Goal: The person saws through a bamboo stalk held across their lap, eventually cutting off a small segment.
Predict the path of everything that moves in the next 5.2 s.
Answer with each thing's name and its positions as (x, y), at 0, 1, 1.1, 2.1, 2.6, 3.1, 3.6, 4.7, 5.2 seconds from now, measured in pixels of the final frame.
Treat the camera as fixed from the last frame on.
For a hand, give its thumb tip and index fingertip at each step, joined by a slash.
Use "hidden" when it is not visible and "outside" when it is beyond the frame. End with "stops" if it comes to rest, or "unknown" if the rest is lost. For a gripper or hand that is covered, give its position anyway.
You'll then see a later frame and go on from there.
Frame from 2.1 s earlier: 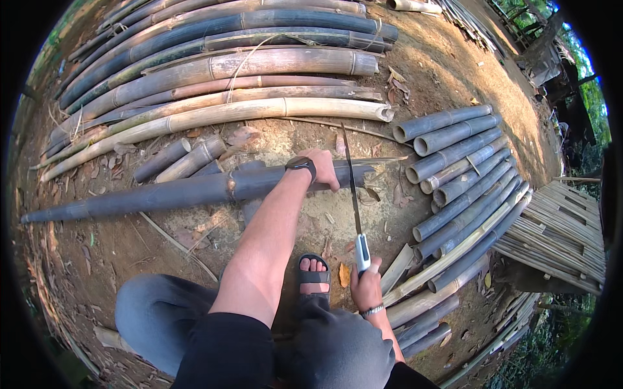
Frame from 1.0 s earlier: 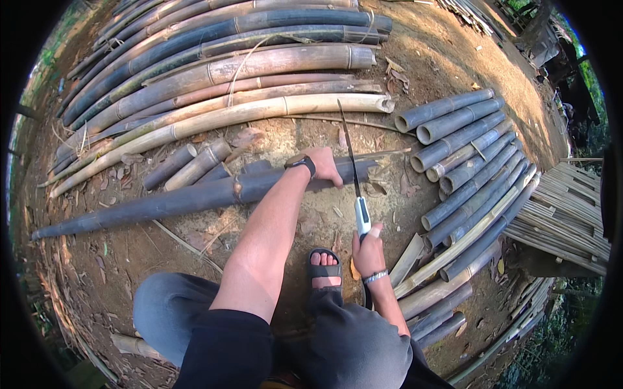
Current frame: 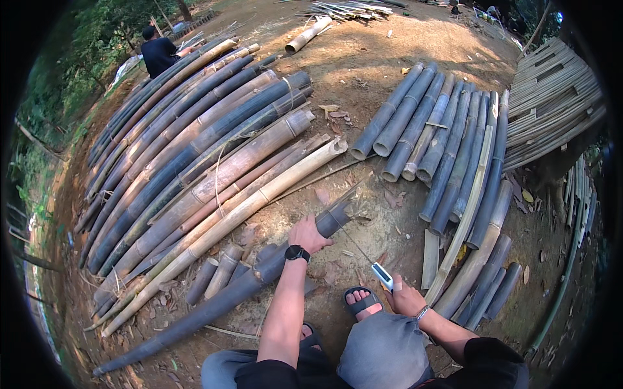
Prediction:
hand saw with white handle: (375, 265) (364, 249) (372, 255) (390, 259) (357, 230) (388, 254) (356, 230) (364, 240) (380, 261)
right hand: (385, 294)/(394, 281) (377, 281)/(388, 264) (379, 280)/(390, 264) (390, 278)/(398, 262) (378, 265)/(386, 247) (391, 275)/(400, 262) (375, 264)/(383, 246) (381, 274)/(390, 256) (392, 289)/(400, 270)

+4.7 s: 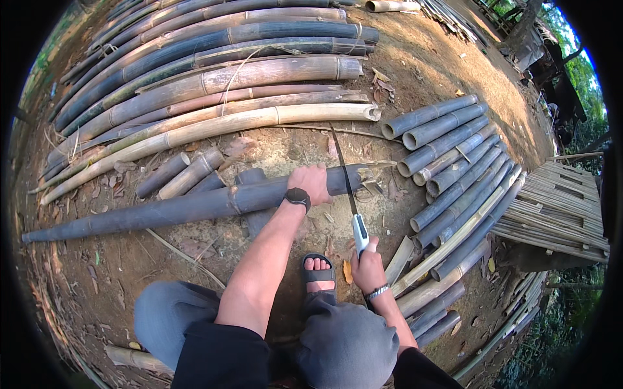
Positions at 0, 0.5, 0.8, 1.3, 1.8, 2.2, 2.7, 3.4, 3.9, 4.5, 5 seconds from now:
hand saw with white handle: (355, 215) (360, 243) (356, 234) (357, 213) (371, 241) (366, 233) (361, 222) (365, 237) (355, 211) (361, 236) (353, 224)
right hand: (354, 257)/(371, 244) (358, 276)/(374, 262) (358, 264)/(371, 253) (360, 258)/(375, 244) (366, 269)/(381, 258) (363, 264)/(378, 253) (360, 260)/(376, 247) (361, 267)/(375, 255) (359, 255)/(373, 240) (364, 269)/(378, 255) (358, 261)/(371, 249)

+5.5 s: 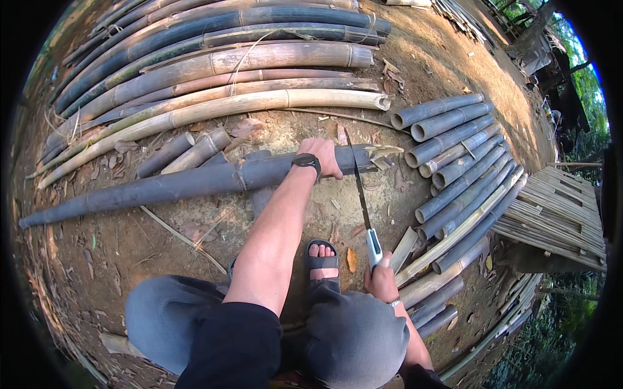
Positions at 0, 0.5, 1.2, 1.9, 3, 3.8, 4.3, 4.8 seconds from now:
hand saw with white handle: (369, 229) (368, 218) (369, 223) (368, 231) (354, 195) (343, 209) (348, 211) (349, 203)
long dark bamboo pole with splintered end: (211, 180) (216, 178) (216, 178) (214, 181) (218, 182) (229, 190) stops
left hand: (338, 177)/(323, 160) (341, 179)/(326, 160) (343, 178)/(328, 159) (341, 182)/(327, 160) (340, 186)/(325, 163) (329, 197)/(323, 162) stops
right hand: (369, 266)/(383, 253) (364, 255)/(380, 240) (366, 263)/(382, 250) (367, 259)/(382, 246) (357, 242)/(370, 229) (342, 246)/(353, 239) (347, 245)/(359, 238) (349, 242)/(360, 237)

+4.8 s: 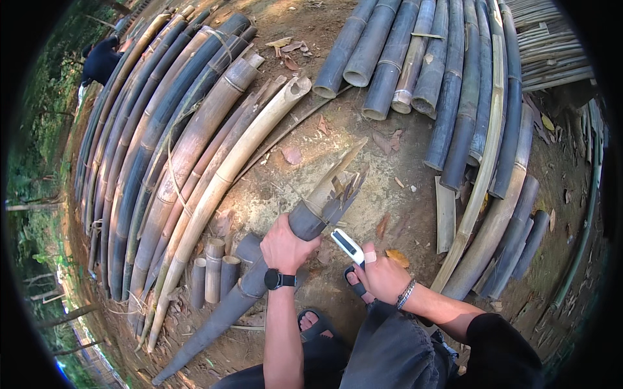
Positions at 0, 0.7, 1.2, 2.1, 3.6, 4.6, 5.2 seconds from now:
hand saw with white handle: (334, 231) (336, 218) (360, 242) (365, 236) (350, 218) (345, 223) (342, 221)
left hand: (319, 236)/(290, 221) (321, 233)/(294, 221) (322, 232)/(295, 218) (323, 232)/(299, 219) (321, 228)/(296, 214) (323, 234)/(297, 220) (314, 223)/(288, 210)
right hand: (359, 269)/(369, 253) (361, 261)/(373, 244) (378, 274)/(389, 253) (384, 272)/(393, 252) (381, 262)/(391, 243) (371, 260)/(381, 239) (371, 259)/(381, 245)

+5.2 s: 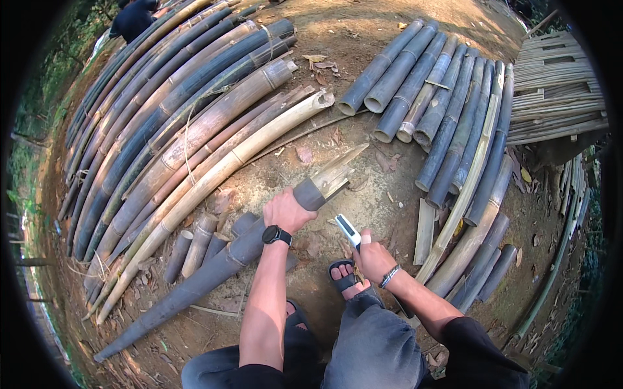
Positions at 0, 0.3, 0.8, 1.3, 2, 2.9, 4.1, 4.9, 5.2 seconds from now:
hand saw with white handle: (338, 217) (335, 218) (342, 241) (343, 247) (348, 255) (342, 244) (347, 252) (337, 233) (334, 223)
right hand: (358, 254)/(369, 243) (355, 263)/(366, 253) (358, 278)/(369, 258) (357, 279)/(368, 265) (362, 286)/(373, 271) (354, 271)/(364, 260) (366, 285)/(373, 271) (353, 279)/(367, 258) (355, 272)/(363, 257)

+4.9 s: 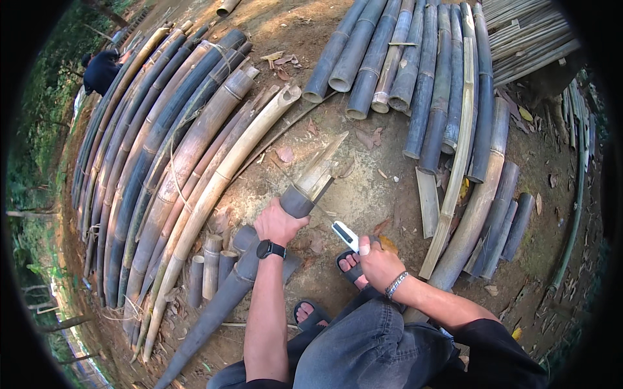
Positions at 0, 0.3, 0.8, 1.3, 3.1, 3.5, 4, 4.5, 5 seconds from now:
hand saw with white handle: (334, 224) (328, 214) (351, 239) (327, 220) (335, 206) (356, 224) (335, 198) (381, 236) (342, 196)
long dark bamboo pole with splintered end: (229, 296) (229, 293) (230, 292) (228, 294) (228, 288) (230, 290) (233, 286) (232, 287) (233, 282)
right hand: (360, 267)/(371, 243) (361, 259)/(366, 243) (368, 271)/(377, 253) (353, 253)/(360, 241) (366, 241)/(369, 228) (380, 253)/(385, 239) (371, 239)/(378, 220) (393, 259)/(399, 238) (374, 239)/(379, 217)

